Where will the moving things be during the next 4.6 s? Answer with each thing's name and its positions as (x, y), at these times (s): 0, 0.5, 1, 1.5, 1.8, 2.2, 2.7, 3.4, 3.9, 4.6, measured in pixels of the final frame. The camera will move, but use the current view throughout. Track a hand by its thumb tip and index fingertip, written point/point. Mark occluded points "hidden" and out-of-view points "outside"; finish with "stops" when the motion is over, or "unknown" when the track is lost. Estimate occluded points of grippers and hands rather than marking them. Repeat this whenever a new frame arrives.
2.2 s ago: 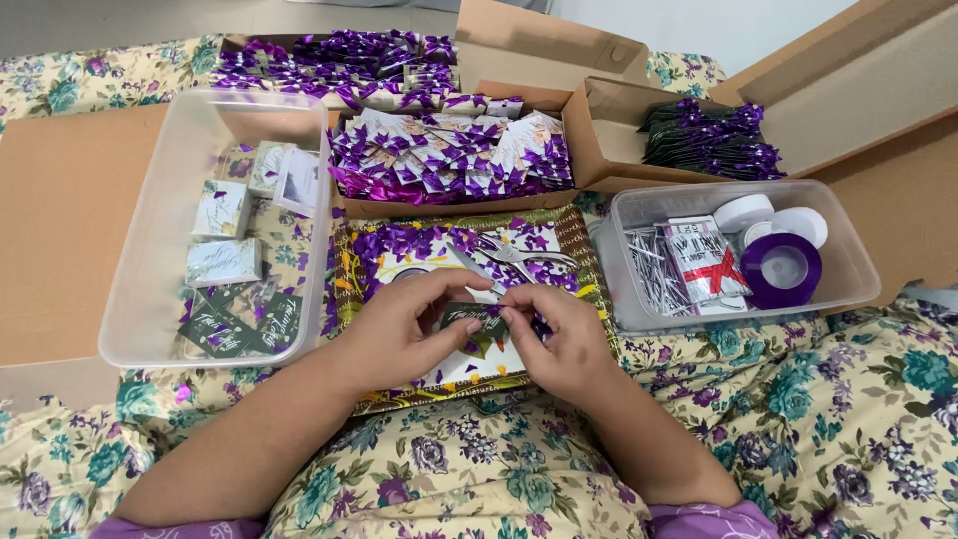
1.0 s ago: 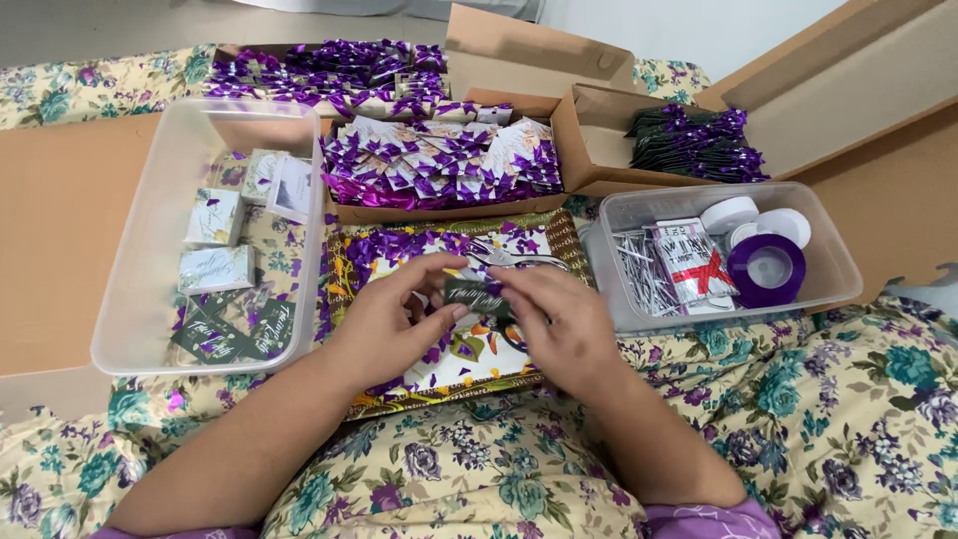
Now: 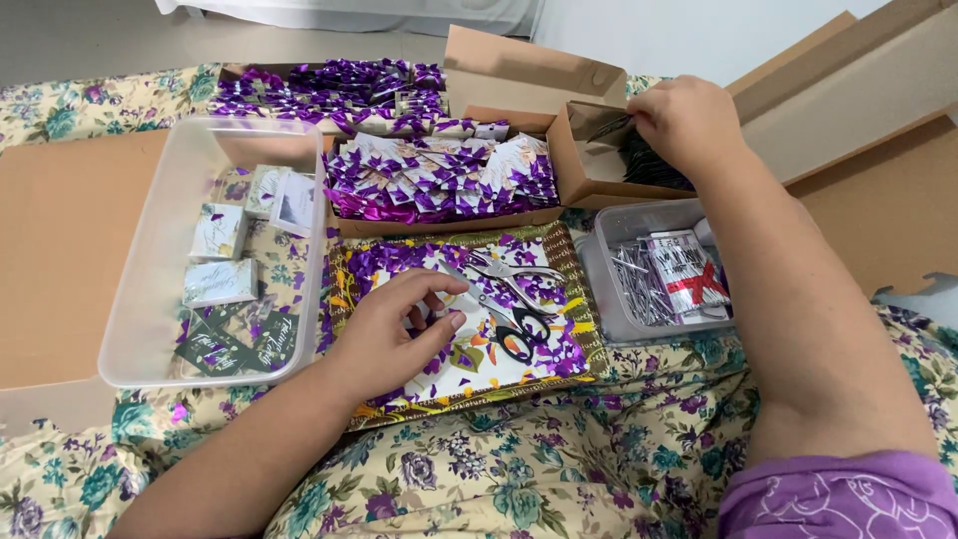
small roll of purple ribbon: (416, 310) (416, 310) (416, 310) (413, 313) (413, 306) (417, 304) (408, 297) (399, 290) stops
short piece of purple ribbon: hidden hidden hidden hidden hidden (438, 488) (467, 307) (466, 318) (476, 306) (474, 310)
left hand: (458, 318)/(466, 291) (456, 317)/(466, 295) (421, 282)/(434, 253) (412, 285)/(424, 236) (422, 293)/(426, 233) (430, 306)/(435, 233) (448, 319)/(475, 263) (439, 326)/(464, 281) (454, 330)/(468, 275) (462, 333)/(462, 268)
right hand: (643, 114)/(634, 113) (669, 110)/(664, 119) (645, 113)/(648, 103) (443, 348)/(439, 343) (452, 362)/(447, 362) (472, 473)/(461, 475) (472, 338)/(481, 290) (473, 310)/(476, 290) (490, 293)/(495, 270) (485, 298)/(493, 283)

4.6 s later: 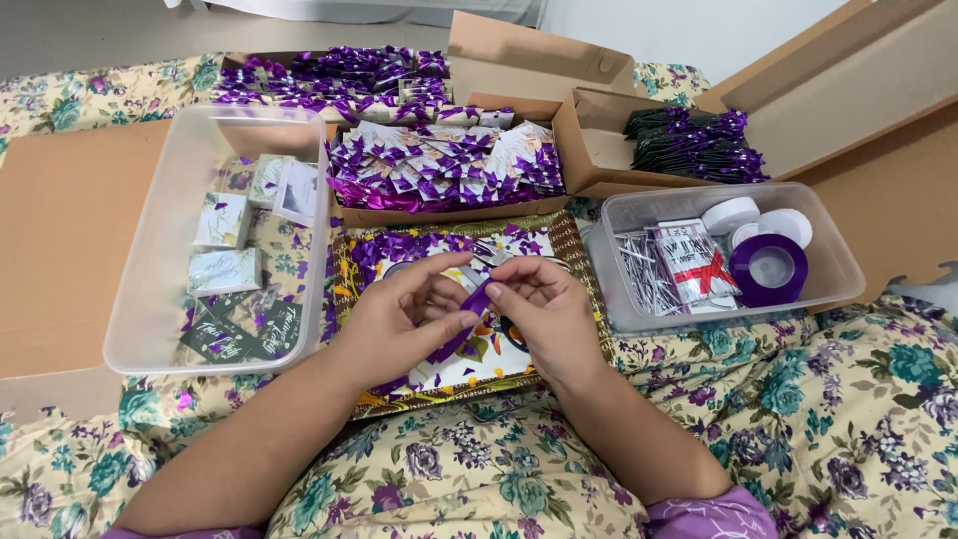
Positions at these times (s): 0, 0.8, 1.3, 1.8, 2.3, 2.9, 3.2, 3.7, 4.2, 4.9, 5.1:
black-handled scissors: (509, 326) (509, 326) (509, 326) (504, 303) (523, 297) (506, 327) (501, 326) (513, 314) (547, 263) (535, 264) (536, 263)
short piece of purple ribbon: (479, 298) (484, 303) (480, 306) (456, 273) (427, 251) (460, 278) (468, 285) (445, 253) (480, 262) (474, 303) (474, 302)
left hand: (467, 321)/(467, 256) (470, 328)/(470, 253) (459, 322)/(482, 319) (446, 308)/(461, 282) (426, 280)/(434, 253) (445, 316)/(465, 287) (446, 321)/(469, 297) (445, 304)/(454, 265) (458, 350)/(483, 274) (451, 307)/(461, 266) (453, 304)/(463, 263)
right hand: (491, 287)/(498, 271) (493, 283)/(506, 274) (486, 296)/(494, 289) (529, 334)/(519, 295) (542, 334)/(530, 287) (523, 389)/(504, 317) (519, 388)/(499, 319) (531, 362)/(514, 316) (491, 301)/(518, 273) (495, 307)/(506, 275) (494, 305)/(507, 274)

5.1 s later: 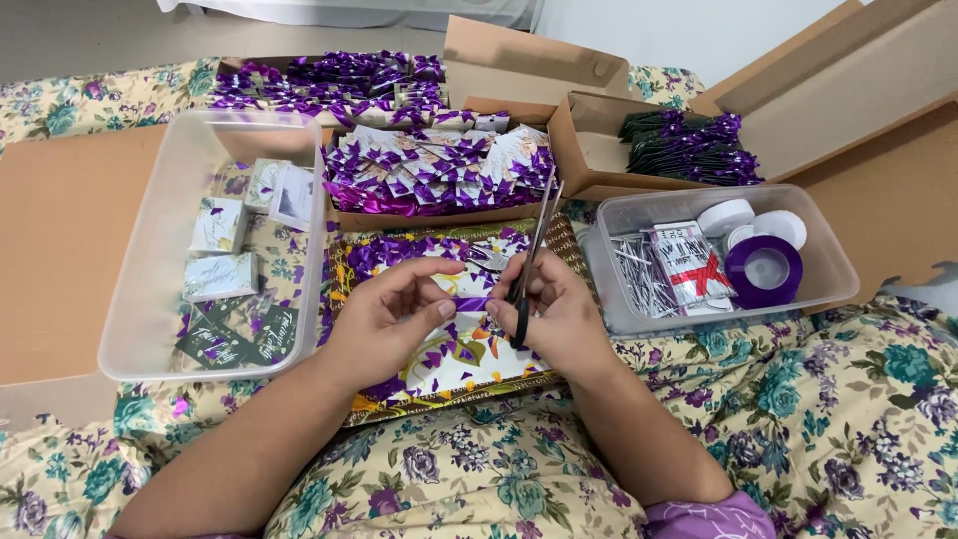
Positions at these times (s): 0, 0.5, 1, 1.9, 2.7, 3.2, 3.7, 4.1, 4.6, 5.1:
black-handled scissors: (530, 265) (504, 273) (523, 265) (487, 315) (488, 314) (485, 315) (521, 292) (503, 324) (504, 351) (504, 351)
short piece of purple ribbon: (470, 304) (465, 315) (470, 310) (444, 309) (444, 305) (441, 301) (460, 295) (466, 306) (466, 323) (485, 315)
left hand: (449, 307)/(459, 266) (464, 323)/(472, 297) (459, 310)/(465, 302) (453, 307)/(456, 302) (451, 309)/(452, 305) (453, 313)/(452, 309) (449, 293)/(461, 284) (454, 299)/(462, 285) (480, 341)/(488, 316) (462, 314)/(473, 317)
right hand: (490, 308)/(503, 276) (479, 322)/(484, 293) (481, 312)/(496, 276) (492, 359)/(499, 302) (516, 342)/(501, 301) (526, 340)/(497, 298) (512, 344)/(523, 296) (523, 346)/(514, 325) (487, 325)/(490, 302) (508, 311)/(491, 301)

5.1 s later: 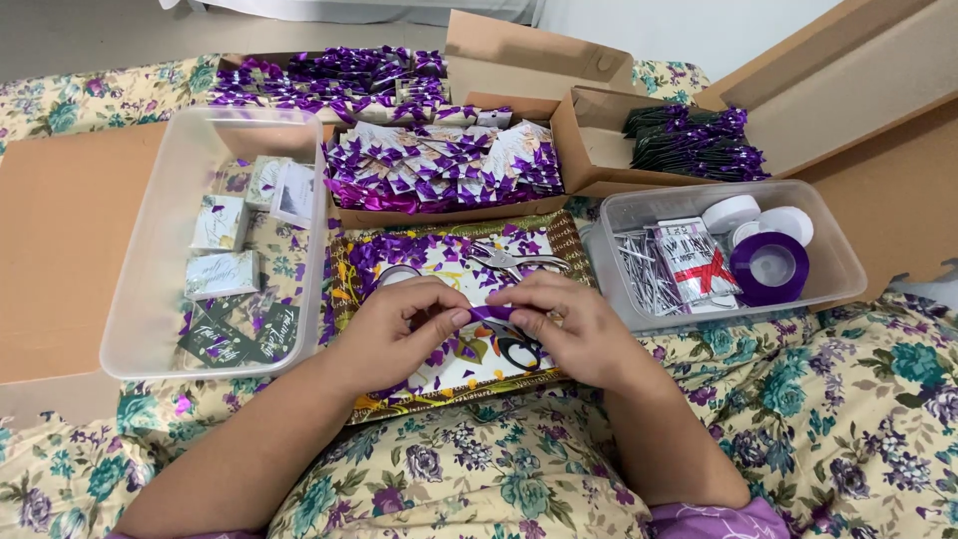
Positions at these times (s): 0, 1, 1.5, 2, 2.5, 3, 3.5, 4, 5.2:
short piece of purple ribbon: (486, 313) (478, 319) (470, 304) (459, 304) (462, 308) (463, 312) (465, 302) stops
left hand: (464, 312)/(475, 315) (462, 320)/(463, 310) (459, 310)/(461, 301) (461, 325)/(459, 301) (460, 325)/(456, 290) (463, 324)/(470, 301) (460, 326)/(462, 284) (460, 317)/(463, 293) (457, 318)/(462, 295)
right hand: (510, 309)/(493, 299) (485, 334)/(483, 323) (471, 316)/(474, 301) (466, 317)/(468, 301) (472, 314)/(474, 297) (471, 321)/(470, 309) (475, 306)/(471, 300) (477, 315)/(480, 291) (639, 274)/(634, 273)

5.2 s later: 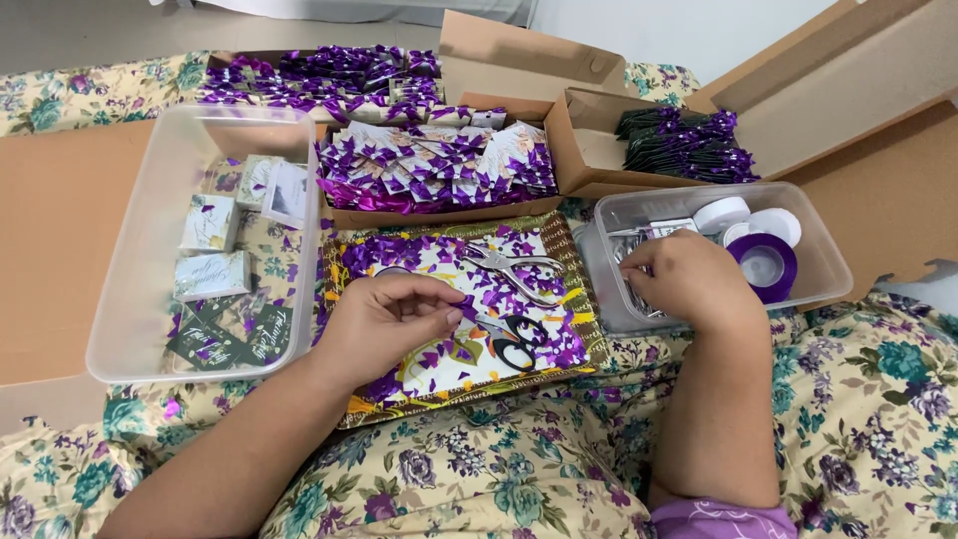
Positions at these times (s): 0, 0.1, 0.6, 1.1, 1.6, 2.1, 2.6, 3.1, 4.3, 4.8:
silver twist tie: hidden hidden (639, 226) (658, 245) (575, 270) (476, 298) (473, 301) (473, 288) (463, 329) (468, 329)
right hand: (632, 274)/(627, 273) (632, 279)/(626, 278) (666, 262)/(663, 232) (681, 248)/(675, 248) (593, 281)/(591, 272) (469, 310)/(474, 295) (469, 316)/(474, 296) (469, 307)/(477, 290) (460, 326)/(458, 283) (468, 305)/(464, 291)

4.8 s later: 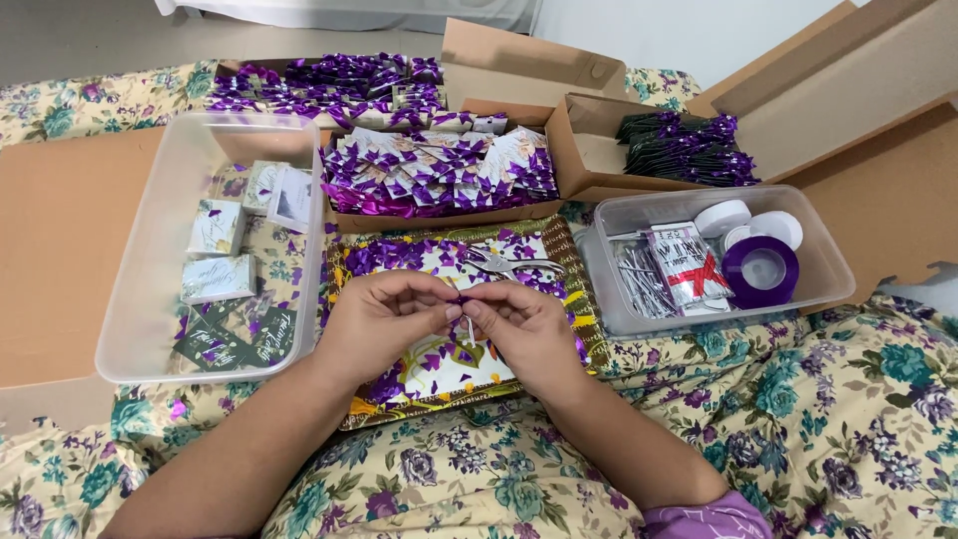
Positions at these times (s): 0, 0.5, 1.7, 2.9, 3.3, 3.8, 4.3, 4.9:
short piece of purple ribbon: (461, 302) (461, 302) (471, 326) (459, 311) (458, 308) (458, 307) (464, 315) (466, 312)
silver twist tie: (470, 329) (462, 333) (466, 344) (457, 331) (458, 329) (457, 329) (461, 332) (476, 351)
right hand: (471, 307)/(467, 292) (467, 317)/(466, 292) (483, 314)/(472, 307) (458, 347)/(455, 348) (461, 349)/(459, 351) (461, 351)/(459, 355) (466, 344)/(465, 347) (470, 332)/(457, 334)

